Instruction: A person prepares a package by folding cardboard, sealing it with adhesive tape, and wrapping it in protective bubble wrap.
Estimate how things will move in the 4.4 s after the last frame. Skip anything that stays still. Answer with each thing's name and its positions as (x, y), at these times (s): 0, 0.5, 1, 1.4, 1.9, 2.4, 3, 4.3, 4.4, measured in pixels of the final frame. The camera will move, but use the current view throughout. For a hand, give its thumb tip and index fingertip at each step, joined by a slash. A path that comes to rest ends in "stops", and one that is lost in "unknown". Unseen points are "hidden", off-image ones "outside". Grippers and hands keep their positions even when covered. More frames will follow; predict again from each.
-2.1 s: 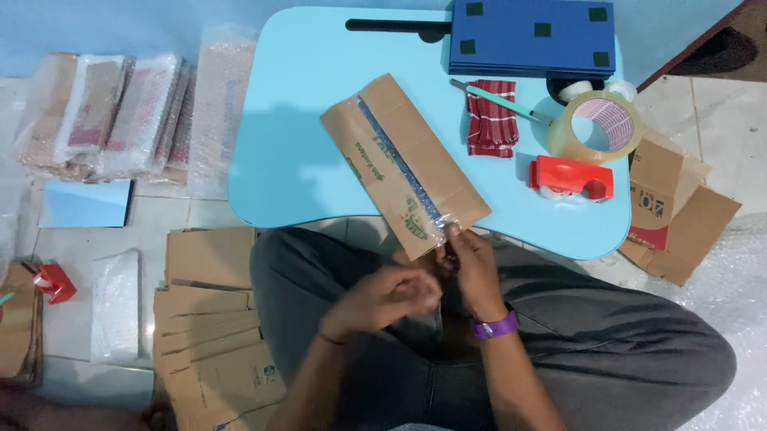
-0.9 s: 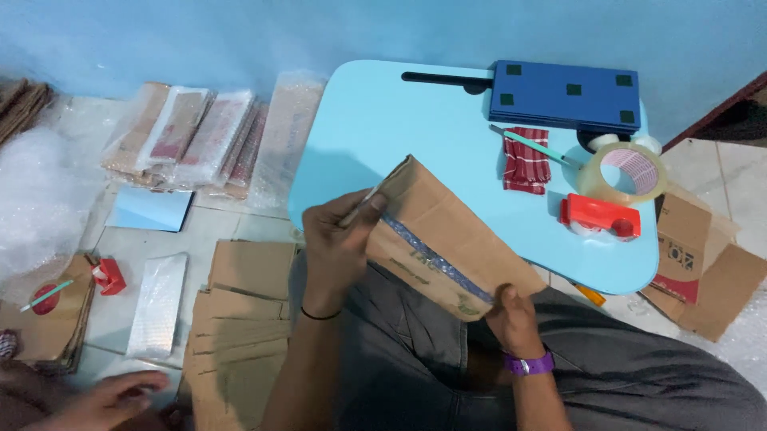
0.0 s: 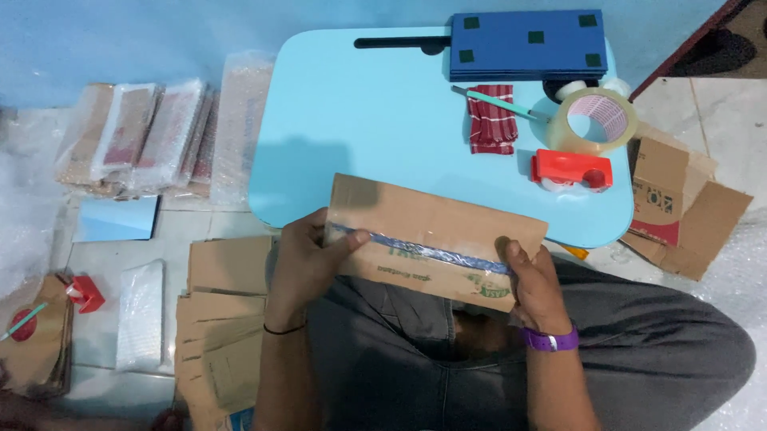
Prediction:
taped brown cardboard package: (434, 242) (420, 235) (392, 218) (376, 169) (386, 155) (386, 155) (386, 155) (415, 152) (407, 163)
left hand: (368, 229)/(360, 216) (388, 247)/(355, 228) (342, 224)/(318, 207) (327, 242)/(319, 240) (418, 201)/(390, 155) (436, 197)/(394, 152) (436, 167)/(415, 129) (413, 161)/(369, 147) (412, 171)/(375, 161)
right hand: (514, 246)/(501, 231) (471, 249)/(483, 226) (503, 229)/(490, 215) (485, 237)/(467, 233) (459, 242)/(446, 238) (439, 256)/(428, 245) (409, 288)/(401, 270) (450, 277)/(449, 255) (449, 270)/(441, 256)

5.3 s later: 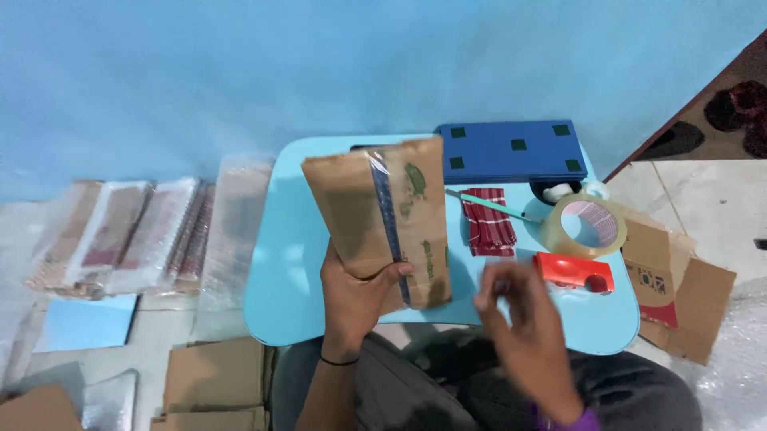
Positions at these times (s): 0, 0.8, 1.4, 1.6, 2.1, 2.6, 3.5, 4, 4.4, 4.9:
taped brown cardboard package: (383, 225) (404, 241) (400, 239) (402, 241) (400, 242) (412, 247) (411, 245) (393, 291) (427, 295) (415, 298)
left hand: (411, 268)/(377, 232) (397, 271)/(383, 239) (407, 274)/(385, 241) (418, 278)/(385, 234) (416, 275)/(376, 232) (230, 355)/(198, 312) (181, 373)/(174, 358) (339, 311)/(288, 249) (389, 348)/(371, 307) (410, 354)/(394, 338)
right hand: (475, 304)/(484, 280) (430, 265)/(434, 212) (418, 269)/(423, 224) (419, 266)/(423, 222) (422, 276)/(421, 233) (439, 274)/(432, 237) (453, 291)/(445, 251) (432, 311)/(437, 287) (431, 309)/(444, 263) (436, 354)/(447, 302)

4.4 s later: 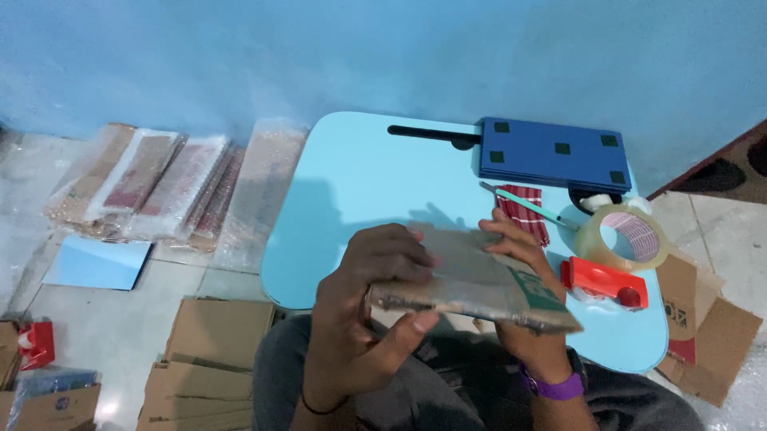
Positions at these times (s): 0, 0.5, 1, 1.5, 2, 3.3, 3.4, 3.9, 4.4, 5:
taped brown cardboard package: (470, 279) (457, 280) (456, 290) (471, 291) (469, 286) (479, 278) (474, 262) (477, 227) (497, 216) (506, 206)
left hand: (437, 322)/(424, 278) (451, 334)/(439, 315) (470, 358)/(465, 337) (485, 368)/(482, 347) (470, 366)/(478, 311) (385, 231)/(390, 212) (379, 230)/(384, 210) (388, 241)/(384, 235) (441, 262)/(422, 237) (460, 262)/(443, 235)
right hand: (464, 297)/(484, 253) (470, 340)/(489, 289) (473, 355)/(485, 328) (491, 364)/(498, 353) (478, 357)/(499, 324) (527, 308)/(544, 298) (556, 286)/(574, 277) (610, 238)/(605, 226) (545, 236)/(556, 208) (515, 233)/(526, 207)

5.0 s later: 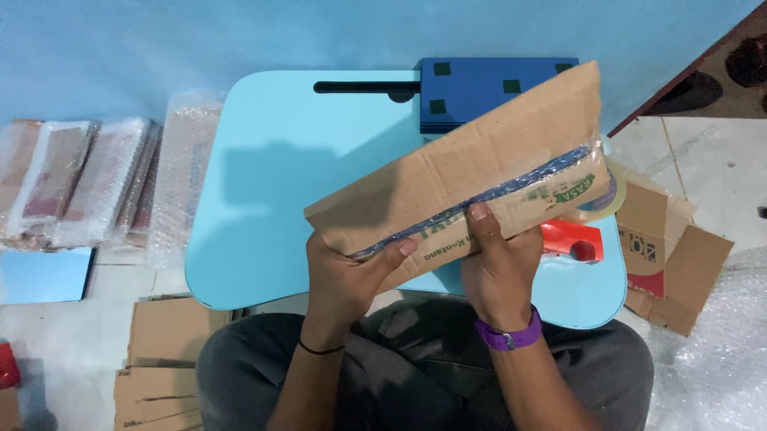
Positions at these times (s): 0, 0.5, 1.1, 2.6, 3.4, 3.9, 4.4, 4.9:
taped brown cardboard package: (467, 182) (413, 158) (343, 182) (384, 217) (350, 223) (356, 208) (356, 208) hidden
left hand: (415, 253)/(396, 222) (362, 239)/(349, 211) (358, 261)/(365, 208) (238, 195)/(262, 162) (279, 199)/(249, 169) (367, 235)/(349, 189) (563, 407)/(591, 391) outside/(706, 425)
right hand: (478, 213)/(492, 179) (524, 202)/(521, 188) (594, 198)/(599, 184) (448, 255)/(452, 217) (410, 236)/(429, 181) (407, 243)/(413, 207) outside outside

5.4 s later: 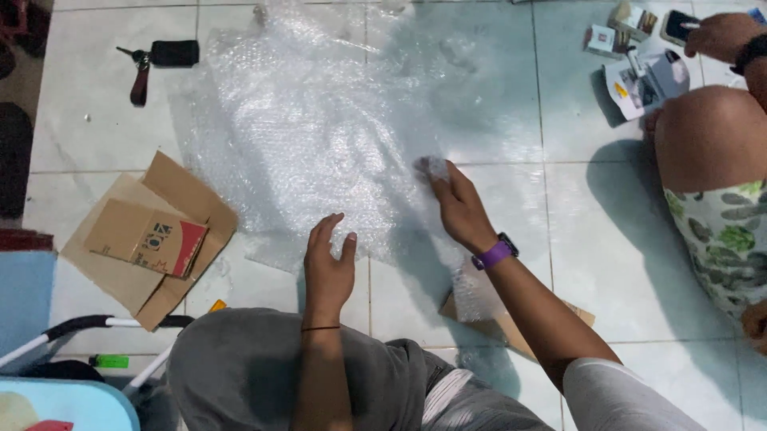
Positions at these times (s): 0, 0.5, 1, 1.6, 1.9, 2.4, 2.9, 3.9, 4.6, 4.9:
narrow clear bubble wrap sheet: (461, 168) (498, 186) (538, 199) (482, 225) (495, 250) (562, 212) (470, 124) (439, 238) (648, 318) (628, 189)
large clear bubble wrap sheet: (312, 138) (312, 138) (312, 138) (312, 138) (326, 155) (365, 156) (337, 145) stops
left hand: (353, 235)/(342, 214) (361, 218)/(359, 206) (429, 238)/(444, 238) (380, 243)/(374, 202) (355, 226)/(359, 214) (416, 258)/(410, 253) (348, 231)/(378, 214) (344, 330)/(341, 260) (437, 257)/(416, 216) (373, 254)/(362, 206)
right hand: (438, 178)/(424, 157) (537, 126)/(508, 101) (590, 114)/(573, 114) (501, 175)/(481, 177) (514, 177)/(497, 179) (611, 123)/(601, 119) (412, 234)/(397, 219) (364, 320)/(369, 235) (589, 185)/(591, 159) (561, 155)/(540, 130)

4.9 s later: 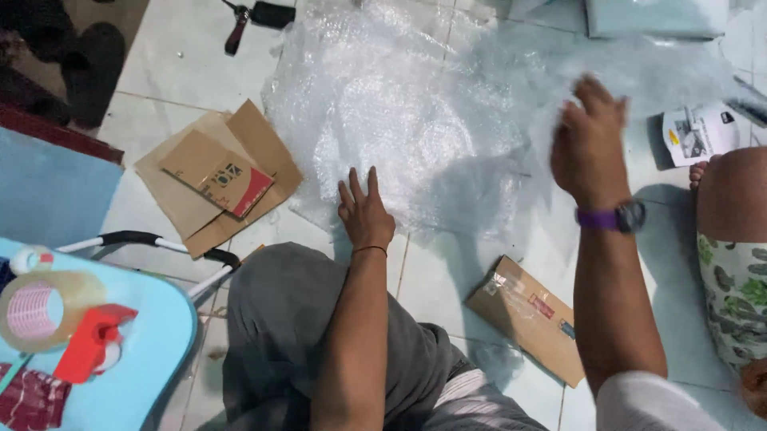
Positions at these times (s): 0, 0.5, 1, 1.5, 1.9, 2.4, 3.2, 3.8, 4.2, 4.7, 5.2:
narrow clear bubble wrap sheet: (611, 102) (414, 91) (414, 91) hidden hidden hidden hidden hidden hidden hidden hidden
large clear bubble wrap sheet: (383, 120) (383, 120) (374, 100) (487, 90) (503, 99) (520, 102) (453, 124) (476, 124) (540, 78) (492, 74) (465, 97)
small clear bubble wrap sheet: hidden hidden hidden hidden hidden hidden (374, 98) (353, 122) (242, 200) (230, 197) (312, 156)
left hand: (375, 219)/(372, 172) (382, 182)/(354, 158) (381, 166)/(375, 179) (455, 174)/(426, 135) (439, 198)/(412, 174) (435, 173)/(422, 151) (400, 139)/(374, 109) (319, 130)/(319, 118) (237, 213)/(242, 187) (210, 220)/(222, 192) (348, 224)/(339, 211)
right hand: (563, 135)/(547, 110) (417, 157)/(409, 120) (460, 149)/(452, 135) (586, 94)/(575, 96) (605, 89)/(597, 87) (594, 80)/(583, 74) (504, 106)/(498, 108) (524, 87)/(518, 94) (554, 41)/(552, 16) (459, 115)/(444, 99) (497, 97)/(488, 93)

